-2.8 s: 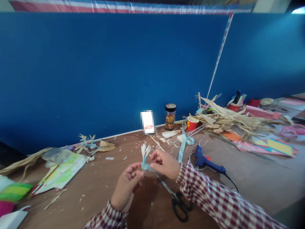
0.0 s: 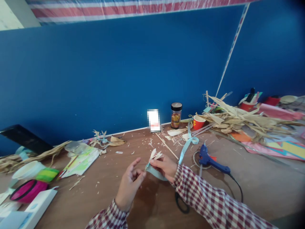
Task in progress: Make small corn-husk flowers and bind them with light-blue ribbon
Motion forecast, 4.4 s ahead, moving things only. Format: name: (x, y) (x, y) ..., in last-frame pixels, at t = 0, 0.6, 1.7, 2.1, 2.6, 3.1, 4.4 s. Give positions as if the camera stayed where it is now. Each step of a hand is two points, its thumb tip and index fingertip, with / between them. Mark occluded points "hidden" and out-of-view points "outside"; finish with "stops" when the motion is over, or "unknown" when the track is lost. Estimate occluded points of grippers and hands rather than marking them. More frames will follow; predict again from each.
corn-husk flower: (153, 157) (155, 156) (157, 158) (156, 158) (156, 158) (140, 148) (171, 165)
light-blue ribbon: (155, 172) (157, 171) (160, 173) (159, 174) (159, 173) (143, 158) (161, 159)
left hand: (146, 171)/(141, 159) (139, 167)/(136, 158) (150, 169)/(151, 165) (150, 175)/(149, 169) (149, 173)/(149, 166) (135, 162)/(135, 156) (157, 177)/(158, 173)
right hand: (151, 161)/(153, 164) (153, 160)/(154, 162) (155, 161)/(156, 164) (154, 161)/(155, 164) (154, 161)/(153, 163) (164, 174)/(158, 162) (165, 147)/(161, 143)

